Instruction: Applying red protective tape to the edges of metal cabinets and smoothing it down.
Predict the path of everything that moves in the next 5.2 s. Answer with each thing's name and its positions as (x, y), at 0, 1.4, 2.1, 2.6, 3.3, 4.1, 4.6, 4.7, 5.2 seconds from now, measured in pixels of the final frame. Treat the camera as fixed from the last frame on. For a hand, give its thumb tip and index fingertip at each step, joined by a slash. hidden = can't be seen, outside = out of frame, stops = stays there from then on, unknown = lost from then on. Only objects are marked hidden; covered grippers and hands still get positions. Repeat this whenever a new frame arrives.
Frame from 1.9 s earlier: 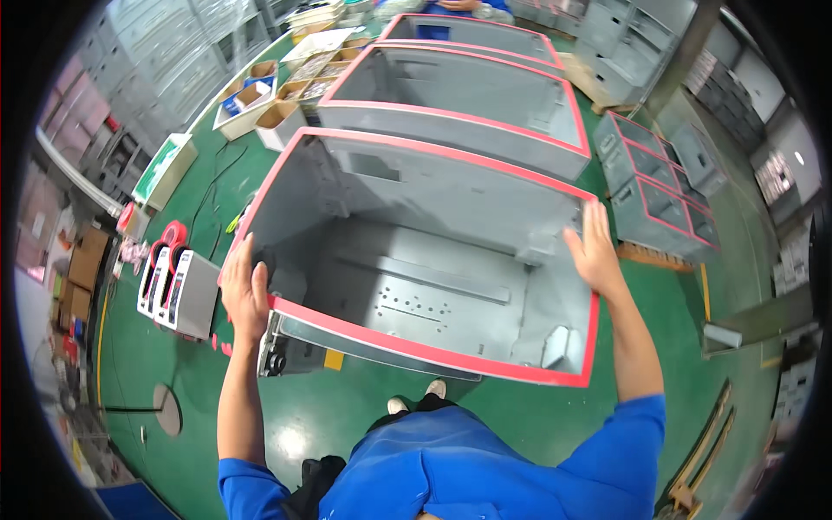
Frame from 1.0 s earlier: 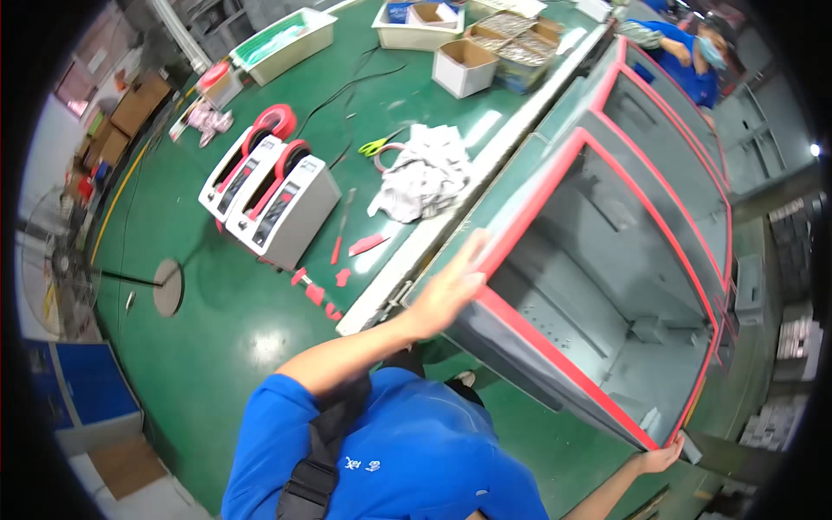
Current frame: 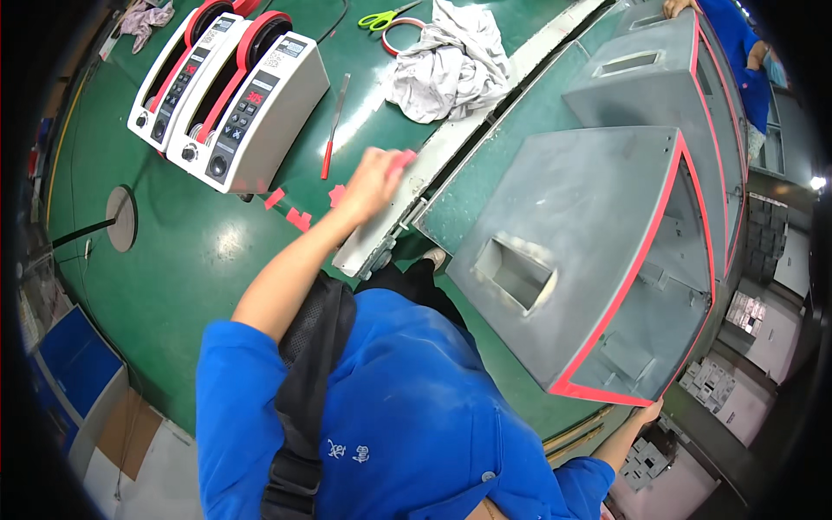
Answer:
gray metal cabinet with red-taped rim: (591, 260) (594, 238) (596, 237) (597, 240) stops
red-handled scraper blade: (400, 162) (491, 231) (488, 229) (513, 241) (514, 240) (488, 228) (514, 246) (522, 246) (534, 280)
left hand: (404, 174)/(408, 157) (466, 223)/(483, 219) (466, 219)/(480, 215) (485, 227)/(505, 227) (495, 230)/(504, 228) (477, 225)/(478, 216) (530, 228)/(532, 247) (539, 228)/(541, 247) (542, 282)/(537, 296)

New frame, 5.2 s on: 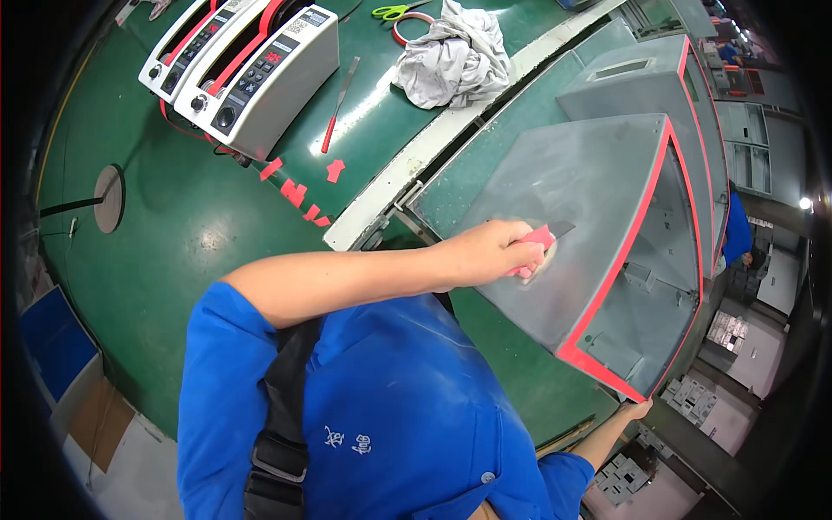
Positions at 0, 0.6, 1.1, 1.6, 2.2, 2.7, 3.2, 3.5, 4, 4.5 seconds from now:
red-handled scraper blade: (536, 240) (521, 256) (516, 257) (490, 277) (503, 290) (496, 292) (503, 303) (518, 276) hidden hidden
left hand: (542, 249)/(535, 267) (517, 268)/(524, 272) (515, 259)/(522, 256) (515, 267)/(493, 289) (519, 280)/(497, 300) (523, 280)/(502, 301) (521, 282)/(503, 300) (528, 264)/(495, 283) (524, 283)/(488, 293) (527, 280)/(492, 286)
right hand: (652, 394)/(649, 388) (652, 397)/(650, 393) (633, 358)/(643, 341) (632, 364)/(632, 347) (632, 365)/(629, 348) (632, 360)/(622, 345) stops

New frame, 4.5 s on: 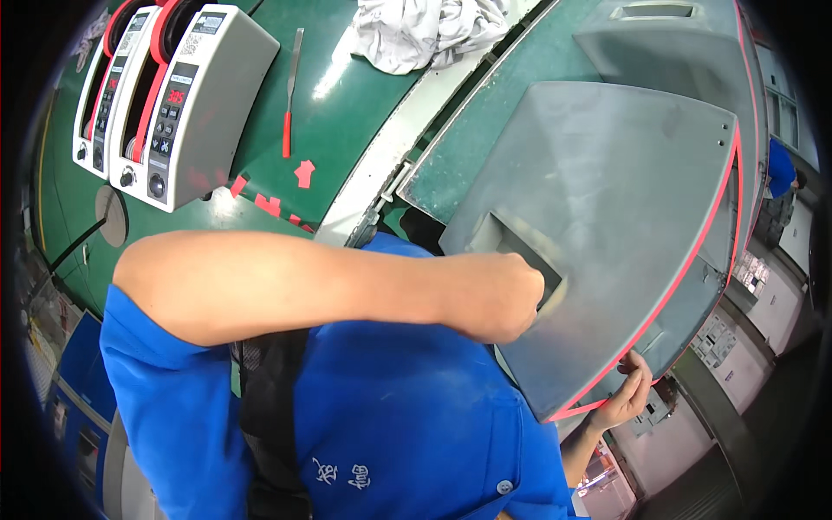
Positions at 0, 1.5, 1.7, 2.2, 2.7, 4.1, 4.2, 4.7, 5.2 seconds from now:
red-handled scraper blade: hidden hidden hidden hidden hidden (518, 303) (519, 300) (484, 314) (487, 317)
left hand: (529, 316)/(489, 319) (522, 315)/(486, 319) (522, 316)/(485, 323) (522, 315)/(488, 321) (522, 320)/(487, 321) (522, 298)/(522, 312) (521, 289)/(522, 304) (509, 308)/(481, 323) (518, 314)/(493, 335)

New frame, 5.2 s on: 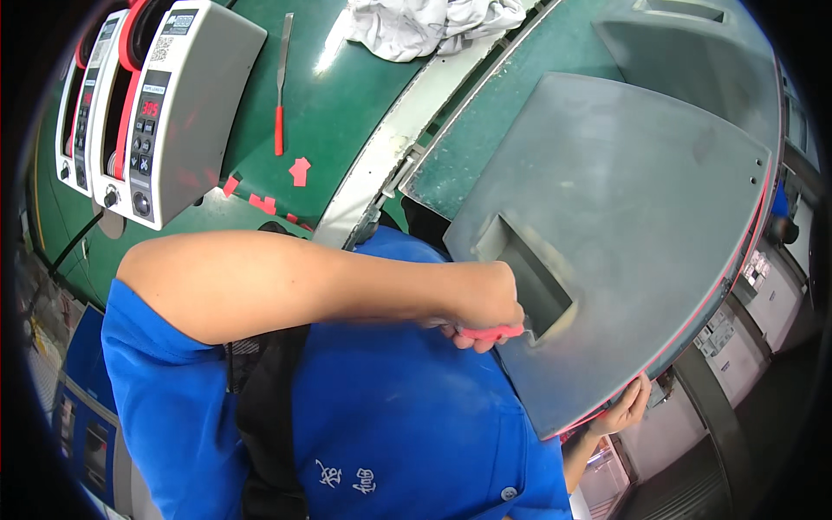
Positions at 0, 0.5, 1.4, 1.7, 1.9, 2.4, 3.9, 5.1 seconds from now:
red-handled scraper blade: (493, 331) (498, 338) (500, 336) (497, 278) (530, 327) (528, 338) (520, 340) (510, 342)
left hand: (523, 330)/(497, 349) (522, 328)/(496, 347) (525, 323)/(496, 340) (523, 266)/(506, 294) (538, 316)/(522, 333) (541, 317)/(535, 337) (530, 341)/(493, 354) (537, 327)/(500, 345)

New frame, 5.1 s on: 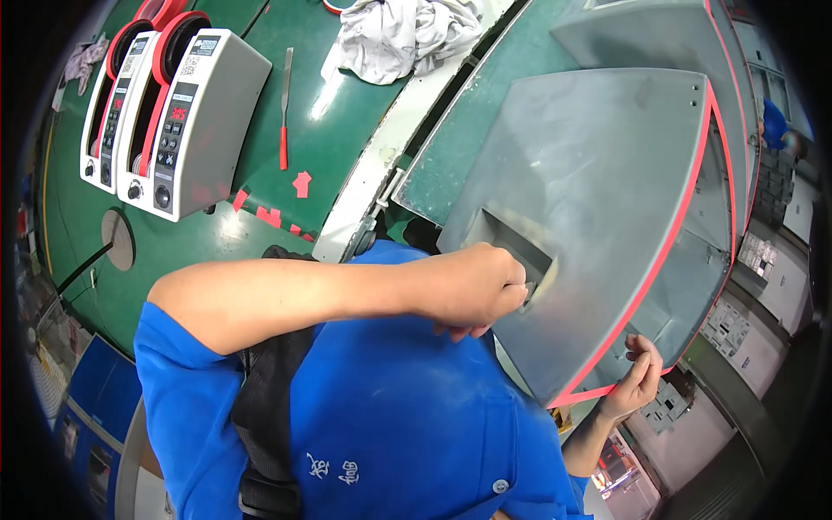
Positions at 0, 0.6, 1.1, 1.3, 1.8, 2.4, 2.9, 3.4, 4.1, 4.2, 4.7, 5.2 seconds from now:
red-handled scraper blade: (501, 312) (495, 318) (491, 321) (490, 318) (496, 316) (503, 311) (505, 308) (508, 310) (495, 299) (501, 306) (476, 286) (457, 301)
left hand: (524, 293)/(492, 317) (520, 298)/(487, 318) (522, 299)/(489, 319) (521, 297)/(489, 317) (523, 298)/(490, 316) (528, 291)/(495, 314) (524, 291)/(490, 314) (516, 299)/(484, 315) (525, 267)/(528, 298) (529, 270)/(528, 303) (498, 261)/(502, 290) (454, 291)/(462, 297)

